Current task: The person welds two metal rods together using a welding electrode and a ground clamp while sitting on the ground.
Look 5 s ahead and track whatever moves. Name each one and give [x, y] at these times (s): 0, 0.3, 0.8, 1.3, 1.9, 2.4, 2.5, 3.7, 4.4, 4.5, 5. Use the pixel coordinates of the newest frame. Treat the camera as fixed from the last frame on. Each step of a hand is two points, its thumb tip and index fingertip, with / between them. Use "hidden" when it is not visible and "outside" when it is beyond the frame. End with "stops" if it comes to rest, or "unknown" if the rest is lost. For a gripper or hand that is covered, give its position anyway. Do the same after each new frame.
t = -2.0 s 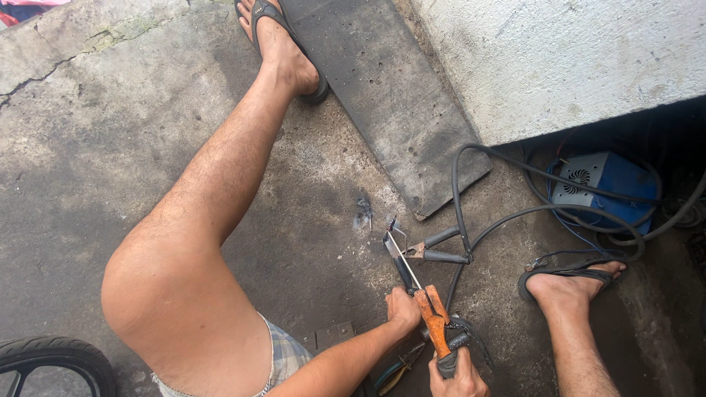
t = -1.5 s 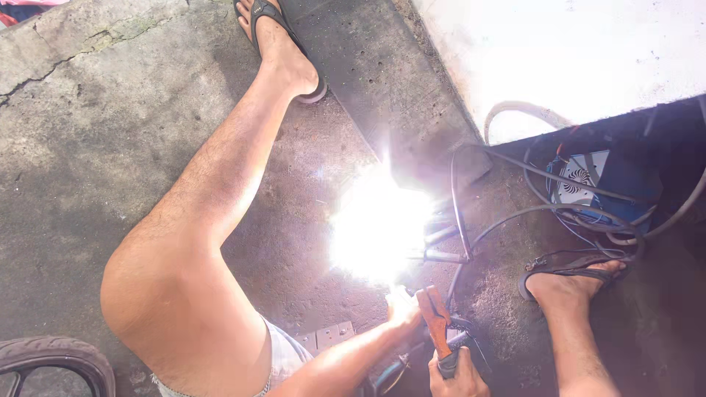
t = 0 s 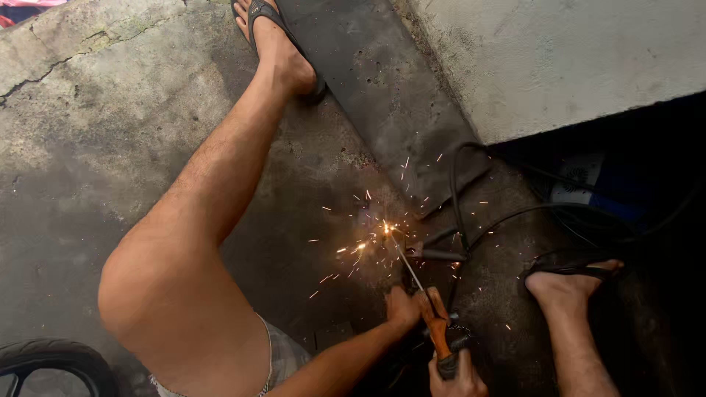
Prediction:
orange electrode holder with welding rod: [436, 324] [435, 324] [434, 323] [433, 323] [435, 324] [430, 322] [430, 322] [432, 317] [430, 317] [430, 316] [417, 324]
left hand: [280, 16]/[260, 25] [260, 7]/[236, 4] [256, 18]/[239, 4] [267, 19]/[243, 1] outside [263, 11]/outside [259, 8]/outside [266, 9]/outside [267, 9]/outside [266, 10]/outside [262, 3]/[234, 9]
right hand: [539, 255]/[580, 240] [537, 255]/[587, 241] [537, 258]/[597, 244] [530, 262]/[592, 243] [538, 258]/[584, 245] [538, 257]/[585, 243] [538, 256]/[582, 242] [437, 349]/[450, 352] [435, 348]/[450, 350] [436, 348]/[448, 349] [534, 260]/[595, 245]

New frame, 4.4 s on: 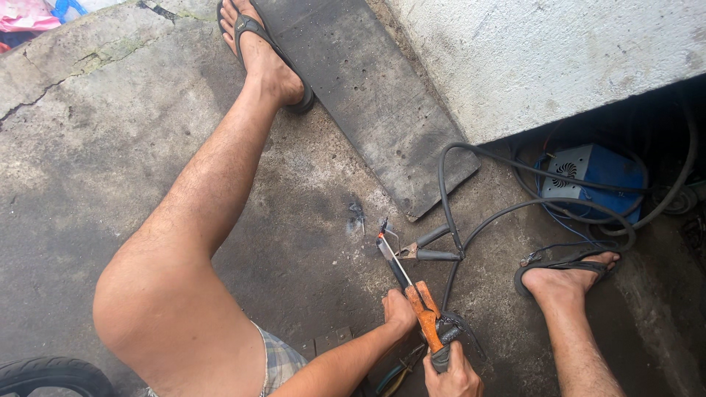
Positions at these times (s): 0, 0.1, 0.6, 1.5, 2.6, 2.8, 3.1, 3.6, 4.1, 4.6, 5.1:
orange electrode holder with welding rod: [428, 319] [427, 318] [416, 326] [430, 310] [422, 307] stops
left hand: [252, 24]/[228, 7] [252, 25]/[228, 6] [247, 18]/[220, 25] outside [238, 3]/[219, 1] [243, 2]/[221, 3] [237, 7]/[218, 3] [240, 15]/[219, 5] outside outside [246, 21]/[223, 8]
right hand: [434, 350]/[449, 351] [434, 349]/[446, 350] [528, 256]/[587, 238] [433, 349]/[450, 341] [425, 346]/[441, 336] [424, 346]/[440, 334] [425, 346]/[441, 339] stops

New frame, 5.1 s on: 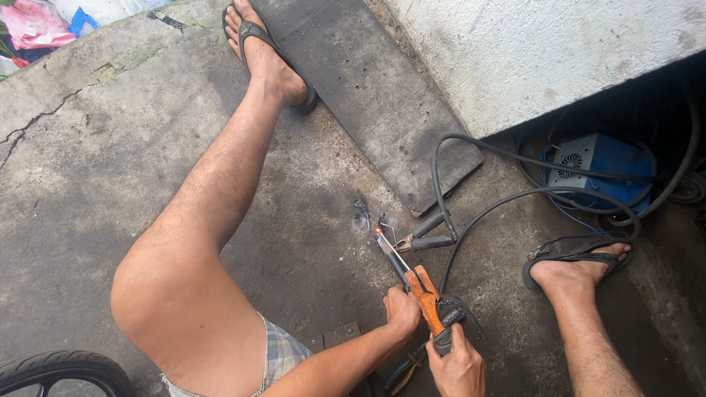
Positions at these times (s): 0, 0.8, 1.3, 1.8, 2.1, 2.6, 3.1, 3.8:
left hand: [249, 28]/[228, 16] [243, 13]/[223, 9] [242, 9]/[224, 7] [247, 17]/[226, 10] [239, 2]/[220, 6] [241, 6]/[223, 5] [247, 15]/[226, 10] [242, 12]/[224, 9]

